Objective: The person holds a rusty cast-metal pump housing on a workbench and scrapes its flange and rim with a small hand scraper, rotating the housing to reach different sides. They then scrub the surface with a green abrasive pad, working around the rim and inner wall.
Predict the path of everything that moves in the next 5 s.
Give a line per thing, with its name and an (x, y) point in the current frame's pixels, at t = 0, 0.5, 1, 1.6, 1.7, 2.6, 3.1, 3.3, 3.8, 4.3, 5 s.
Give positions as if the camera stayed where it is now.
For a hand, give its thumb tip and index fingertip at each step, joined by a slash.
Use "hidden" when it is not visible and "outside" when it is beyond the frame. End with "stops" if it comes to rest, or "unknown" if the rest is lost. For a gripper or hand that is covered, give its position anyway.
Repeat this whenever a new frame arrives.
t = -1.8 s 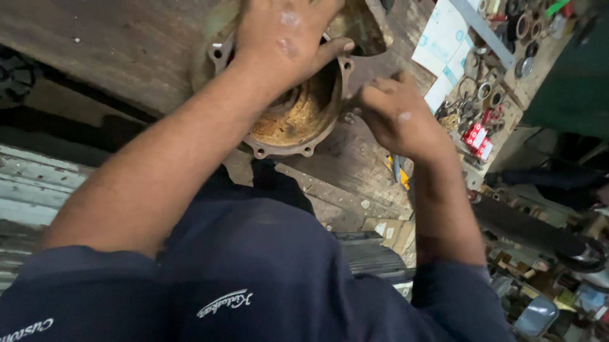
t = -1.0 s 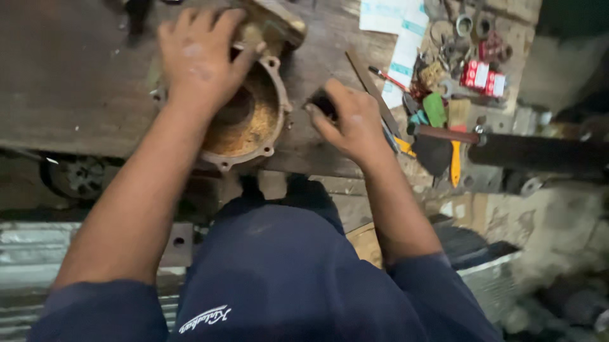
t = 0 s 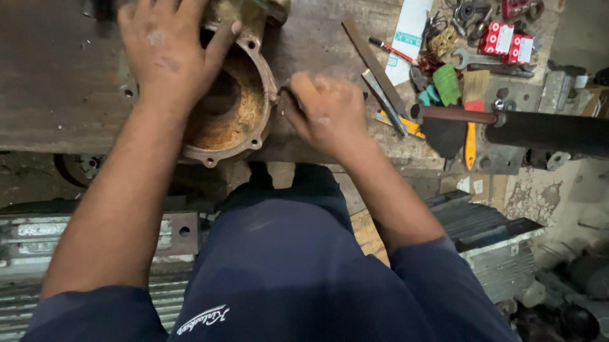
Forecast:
rusty cast-metal pump housing: (214, 90) (217, 90) (225, 84) (235, 77) (237, 76) (230, 73) (225, 66) (224, 60) (216, 61) (217, 59) (203, 70)
small dark scraper blade: (286, 94) (287, 98) (290, 103) (304, 106) (325, 101) (269, 69) (295, 79) (322, 85) (352, 120) (360, 126) (400, 73)
green abrasive pad: (447, 84) (447, 84) (447, 84) (447, 84) (447, 84) (447, 84) (447, 84) (447, 84) (447, 84) (447, 84) (441, 73)
left hand: (229, 29)/outside (233, 27)/outside (239, 24)/outside (252, 14)/outside (257, 31)/outside (287, 134)/(264, 111) (283, 111)/(263, 86) (286, 88)/(272, 72) (268, 81)/(269, 58) (261, 113)/(265, 76) (141, 95)/(110, 74)
right hand: (284, 104)/(299, 93) (287, 106)/(302, 97) (291, 103)/(308, 101) (306, 94)/(321, 88) (326, 84)/(340, 73) (305, 65)/(294, 63) (313, 63)/(304, 56) (340, 72)/(336, 59) (353, 106)/(353, 98) (362, 119)/(361, 105) (401, 76)/(417, 58)

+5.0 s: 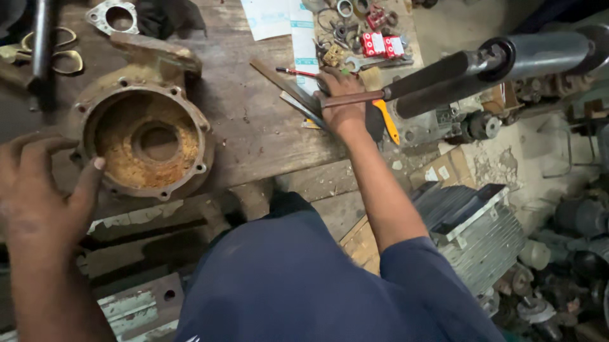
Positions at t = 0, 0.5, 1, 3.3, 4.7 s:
rusty cast-metal pump housing: (148, 133) (152, 134) (193, 126) hidden (207, 130)
green abrasive pad: (348, 81) (349, 80) (250, 155) (248, 126) (243, 107)
left hand: (96, 168)/(63, 157) (102, 127)/(69, 104) (136, 121)/(111, 116) unknown
right hand: (322, 94)/(327, 77) (347, 87)/(356, 67) (274, 155)/(256, 143) (244, 117)/(254, 99) (249, 100)/(266, 94)

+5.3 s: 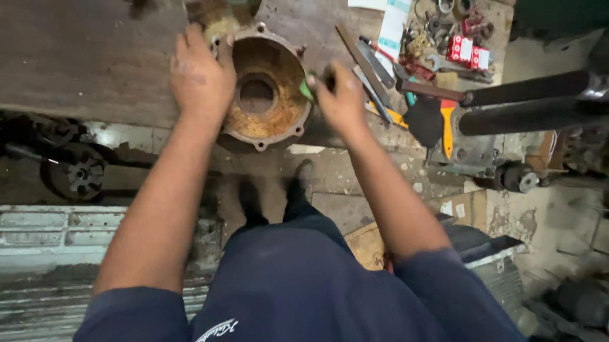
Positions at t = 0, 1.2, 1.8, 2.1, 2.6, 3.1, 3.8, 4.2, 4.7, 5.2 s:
green abrasive pad: (308, 88) (344, 104) (309, 90) (307, 97) (303, 88) (304, 95) (306, 104) (357, 112) (313, 92) (307, 93)
left hand: (226, 41)/(198, 28) (227, 47)/(198, 33) (227, 43)/(199, 31) (225, 46)/(198, 29) (228, 48)/(200, 33) (227, 47)/(199, 32) (226, 48)/(198, 34) (226, 48)/(199, 34) (234, 34)/(206, 23) (235, 29)/(206, 17)
right hand: (309, 71)/(326, 71) (333, 90)/(339, 96) (309, 79)/(325, 78) (309, 81)/(324, 80) (305, 81)/(320, 77) (305, 74)/(322, 77) (306, 83)/(320, 80) (353, 100)/(359, 99) (311, 116)/(316, 89) (286, 135)/(313, 81)

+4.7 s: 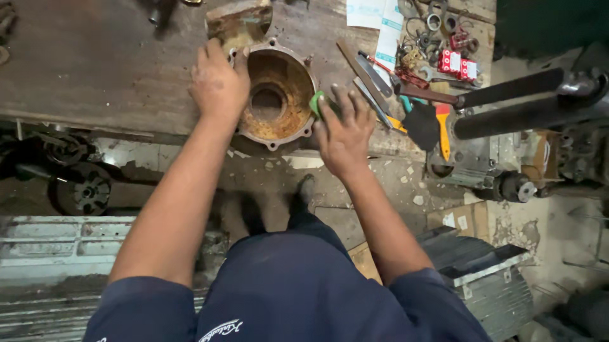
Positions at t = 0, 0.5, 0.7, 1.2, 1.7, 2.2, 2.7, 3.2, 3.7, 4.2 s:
rusty cast-metal pump housing: (269, 93) (270, 92) (268, 93) (259, 96) (254, 97) (253, 99) (254, 98) (257, 100) (266, 97) (266, 98)
green abrasive pad: (317, 104) (311, 104) (313, 103) (299, 91) (291, 84) (292, 85) (297, 84) (311, 94) (324, 104) (313, 81)
left hand: (244, 53)/(219, 45) (245, 49)/(219, 39) (241, 49)/(215, 39) (230, 51)/(205, 40) (225, 55)/(201, 45) (225, 58)/(200, 49) (226, 55)/(200, 45) (227, 60)/(204, 49) (241, 57)/(215, 47) (241, 60)/(215, 47)
right hand: (315, 126)/(320, 100) (292, 144)/(317, 93) (292, 146)/(320, 93) (284, 144)/(306, 85) (283, 142)/(302, 84) (281, 142)/(304, 85) (283, 141)/(305, 81) (316, 106)/(317, 84) (303, 147)/(315, 106) (289, 154)/(313, 88)

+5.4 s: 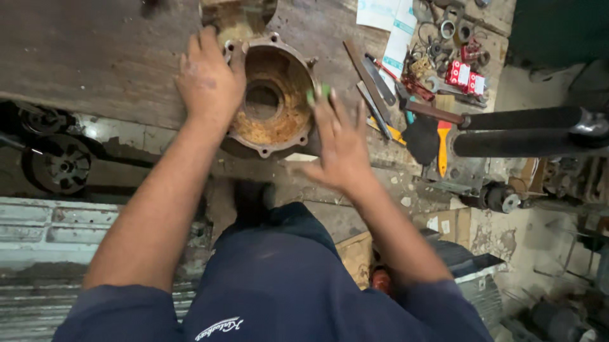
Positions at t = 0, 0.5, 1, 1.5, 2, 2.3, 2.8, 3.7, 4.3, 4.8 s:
rusty cast-metal pump housing: (264, 94) (264, 93) (265, 93) (262, 93) (261, 91) (262, 90) (260, 91) (256, 83) stops
green abrasive pad: (319, 94) (314, 76) (316, 106) (303, 119) (313, 108) (312, 110) (303, 131) (309, 116) (307, 110) (306, 115)
left hand: (241, 49)/(212, 31) (241, 52)/(213, 33) (240, 49)/(212, 32) (239, 48)/(210, 30) (238, 46)/(208, 29) (239, 43)/(208, 26) (235, 42)/(205, 25) (243, 42)/(202, 25) (248, 40)/(215, 44) (247, 42)/(209, 47)
right hand: (285, 167)/(314, 92) (283, 163)/(315, 94) (279, 175)/(314, 101) (287, 164)/(299, 123) (320, 134)/(311, 117) (320, 142)/(312, 114) (316, 143)/(306, 125) (318, 127)/(310, 121) (315, 123)/(303, 122) (313, 126)/(302, 127)

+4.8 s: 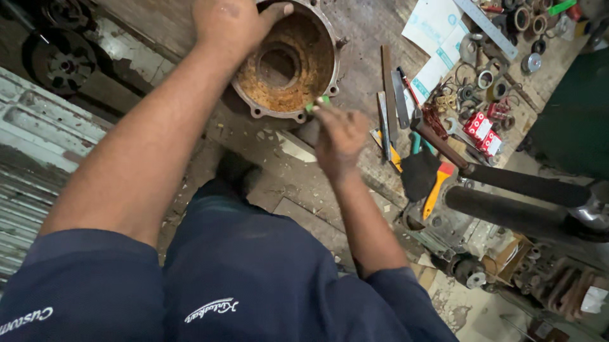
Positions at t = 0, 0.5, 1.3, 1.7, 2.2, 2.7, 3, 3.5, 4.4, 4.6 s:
green abrasive pad: (318, 104) (299, 120) (300, 119) (318, 106) (303, 119) (327, 98) (305, 113) (329, 95) (322, 99) (320, 100)
right hand: (319, 118)/(309, 113) (320, 129)/(307, 121) (326, 128)/(317, 124) (328, 126)/(315, 115) (319, 124)/(305, 121) (303, 128)/(323, 112) (314, 122)/(308, 114) (332, 109)/(324, 103) (328, 120)/(318, 102) (325, 116)/(317, 102)

